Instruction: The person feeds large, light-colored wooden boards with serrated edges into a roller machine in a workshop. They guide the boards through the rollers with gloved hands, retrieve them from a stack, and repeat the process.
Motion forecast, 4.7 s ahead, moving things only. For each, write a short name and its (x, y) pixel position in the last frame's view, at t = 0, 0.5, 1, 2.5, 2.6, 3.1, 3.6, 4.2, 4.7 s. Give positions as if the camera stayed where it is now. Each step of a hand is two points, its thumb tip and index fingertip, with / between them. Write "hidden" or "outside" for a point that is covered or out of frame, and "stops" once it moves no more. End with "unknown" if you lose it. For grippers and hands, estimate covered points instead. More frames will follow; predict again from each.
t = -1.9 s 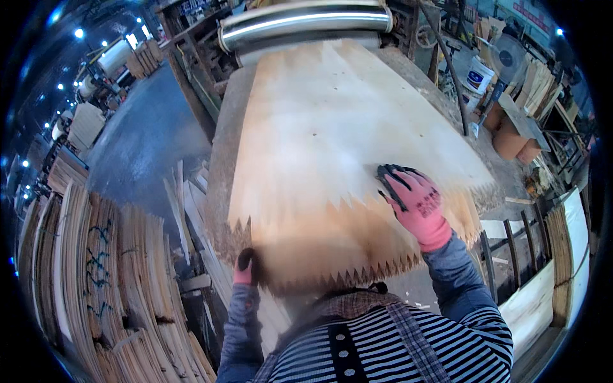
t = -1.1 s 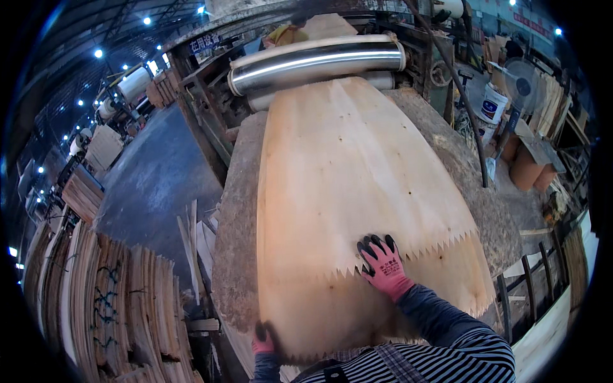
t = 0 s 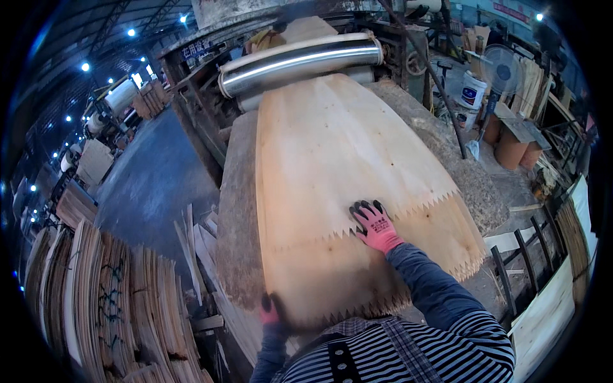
serrated wood veneer sheet: (340, 146) (336, 147) (334, 147) (291, 111) (292, 111) (280, 99) (244, 151) hidden hidden
serrated wood veneer sheet: (345, 273) (345, 273) (345, 273) (345, 273) (345, 273) (345, 273) (350, 196) (312, 149) (303, 107)
left hand: (273, 296)/(266, 297) (273, 296)/(273, 293) (275, 295)/(271, 293) (274, 299)/(273, 299) (273, 301)/(274, 300) (273, 309)/(267, 302) (314, 314)/(324, 296) (300, 317)/(278, 304) (284, 316)/(271, 305)
right hand: (358, 232)/(357, 212) (360, 232)/(359, 213) (359, 232)/(358, 212) (360, 212)/(354, 194) (354, 203)/(348, 185) (349, 233)/(344, 206) (430, 299)/(431, 281) (364, 220)/(360, 208) (344, 197)/(341, 179)

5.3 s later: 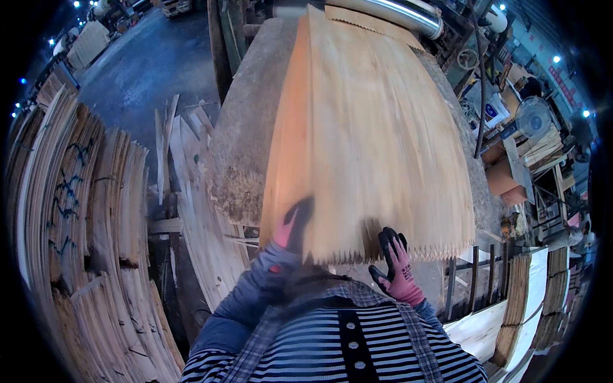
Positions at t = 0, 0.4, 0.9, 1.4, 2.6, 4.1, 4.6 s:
serrated wood veneer sheet: (378, 129) (369, 108) (383, 56) (380, 25) hidden hidden hidden
serrated wood veneer sheet: hidden hidden (355, 177) (369, 126) (371, 57) hidden hidden
serrated wood veneer sheet: hidden hidden hidden hidden (353, 161) (379, 59) (368, 34)
serrated wood veneer sheet: hidden hidden hidden hidden hidden (356, 172) (370, 132)
left hand: (303, 206)/(311, 197) (285, 222)/(289, 214) (276, 242)/(276, 231) (291, 231)/(293, 214) (275, 226)/(265, 213) (279, 229)/(267, 216) (314, 222)/(310, 210)
right hand: (371, 280)/(387, 242) (376, 227)/(391, 202) (372, 100)/(383, 91) (378, 254)/(380, 225) (381, 110)/(386, 96) (370, 117)/(372, 103) (368, 202)/(375, 174)

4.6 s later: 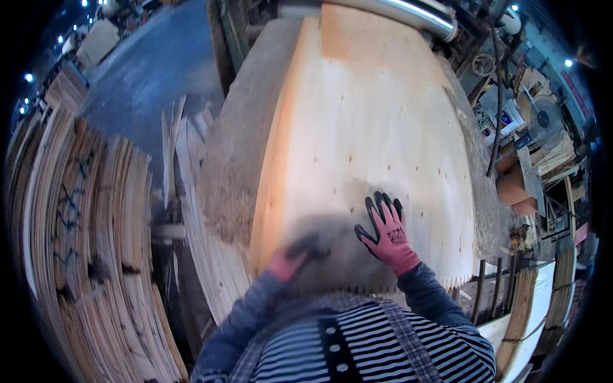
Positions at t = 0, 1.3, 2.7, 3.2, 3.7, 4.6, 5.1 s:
serrated wood veneer sheet: (374, 153) (392, 65) hidden hidden hidden hidden hidden
serrated wood veneer sheet: hidden (345, 182) (397, 73) (380, 30) (380, 30) hidden hidden
serrated wood veneer sheet: hidden hidden (352, 202) (372, 158) (364, 140) (398, 57) (393, 28)
serrated wood veneer sheet: hidden hidden hidden hidden (320, 280) (320, 280) (379, 145)
left hand: (305, 253)/(302, 238) (269, 261)/(257, 245) (281, 262)/(255, 242) (264, 235)/(270, 228) (266, 233)/(276, 228) (264, 247)/(268, 245) (272, 235)/(297, 227)
right hand: (365, 232)/(375, 202) (362, 109)/(377, 95) (378, 150)/(382, 131) (353, 227)/(357, 197) (361, 230)/(379, 210) (365, 107)/(381, 93) (366, 267)/(381, 235)

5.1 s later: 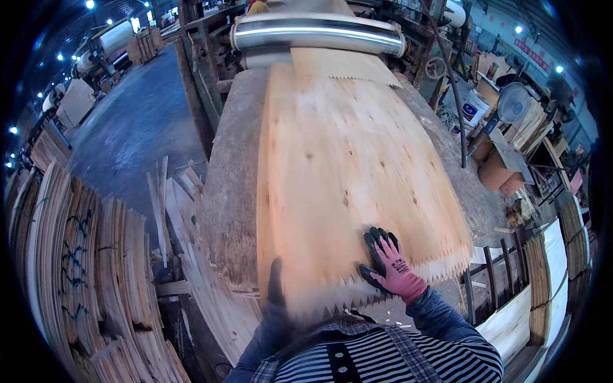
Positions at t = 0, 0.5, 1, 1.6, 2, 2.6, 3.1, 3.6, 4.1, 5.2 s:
serrated wood veneer sheet: (352, 168) (352, 142) (349, 100) (321, 67) (321, 67) hidden hidden hidden hidden hidden
serrated wood veneer sheet: (335, 298) (335, 298) (335, 298) (344, 176) (330, 185) (335, 105) (343, 71) (293, 119) hidden hidden
serrated wood veneer sheet: hidden hidden hidden hidden (262, 208) (262, 208) (262, 208) (341, 226) (346, 144) (329, 100)
serrated wood veneer sheet: hidden hidden hidden hidden hidden hidden hidden (289, 240) (289, 240) (344, 214)
left hand: (277, 263)/(298, 254) (279, 264)/(292, 259) (272, 278)/(279, 276) (271, 260)/(296, 254) (307, 255)/(323, 237) (269, 291)/(252, 281) (267, 296)/(257, 273) (380, 327)/(364, 273) (309, 294)/(280, 277) (332, 260)/(333, 252)
right hand: (368, 275)/(374, 243) (345, 238)/(356, 215) (329, 154)/(342, 139) (366, 273)/(372, 243) (380, 310)/(384, 271) (349, 197)/(346, 177) (323, 193)/(324, 167) (429, 297)/(422, 281) (375, 235)/(377, 214) (379, 316)/(384, 283)

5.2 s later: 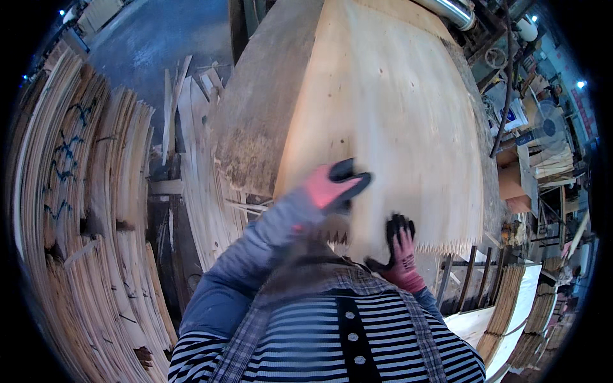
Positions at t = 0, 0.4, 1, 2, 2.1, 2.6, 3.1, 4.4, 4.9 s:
serrated wood veneer sheet: (407, 124) (410, 89) (414, 33) outside hidden hidden hidden hidden hidden
serrated wood veneer sheet: (324, 110) (324, 110) (324, 110) (406, 95) (403, 81) (403, 47) (406, 14) hidden hidden
serrated wood veneer sheet: hidden hidden hidden hidden (339, 220) (339, 220) (339, 220) (408, 25) (380, 13)
serrated wood veneer sheet: hidden hidden hidden hidden hidden hidden hidden (366, 144) (404, 122)
left hand: (360, 181)/(360, 175) (296, 214)/(277, 185) (285, 201)/(268, 179) (275, 181)/(289, 179) (274, 183)/(288, 181) (281, 198)/(281, 201) (280, 192)/(284, 187) (280, 198)/(273, 182) (351, 184)/(344, 149)
right hand: (375, 264)/(392, 231) (400, 244)/(415, 217) (380, 88)/(386, 72) (356, 180)/(375, 161) (358, 158)/(376, 141) (363, 88)/(378, 79) (357, 171)/(364, 137) (380, 95)/(387, 80) (364, 268)/(379, 233)

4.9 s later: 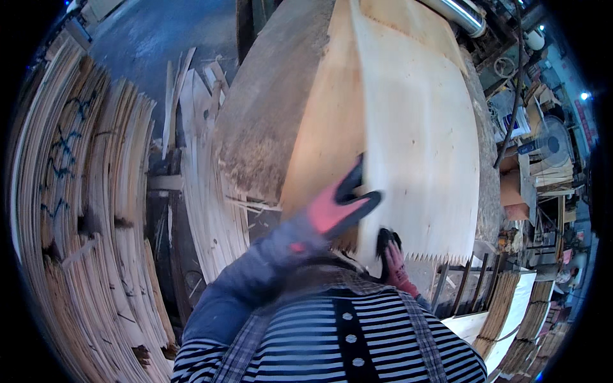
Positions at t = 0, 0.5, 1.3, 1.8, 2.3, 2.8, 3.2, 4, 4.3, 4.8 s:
serrated wood veneer sheet: (417, 134) (415, 114) (435, 40) (421, 24) hidden hidden hidden hidden hidden hidden
serrated wood veneer sheet: (330, 124) (330, 124) (330, 124) (413, 144) (439, 135) (454, 46) (465, 35) (459, 9) hidden hidden
serrated wood veneer sheet: hidden hidden hidden hidden (334, 111) (334, 111) (334, 111) (461, 119) (423, 97) (422, 119)
left hand: (365, 198)/(358, 160) (306, 200)/(283, 177) (295, 191)/(272, 172) (293, 179)/(284, 159) (338, 178)/(345, 156) (286, 197)/(274, 182) (279, 188)/(276, 178) (304, 171)/(313, 156) (284, 182)/(275, 168) (289, 177)/(276, 156)
right hand: (367, 274)/(384, 242) (422, 256)/(438, 231) (387, 95)/(396, 79) (367, 259)/(381, 228) (390, 259)/(410, 236) (389, 123)/(397, 104) (375, 126)/(388, 104) (391, 263)/(404, 243) (357, 240)/(360, 223) (361, 232)/(368, 217)

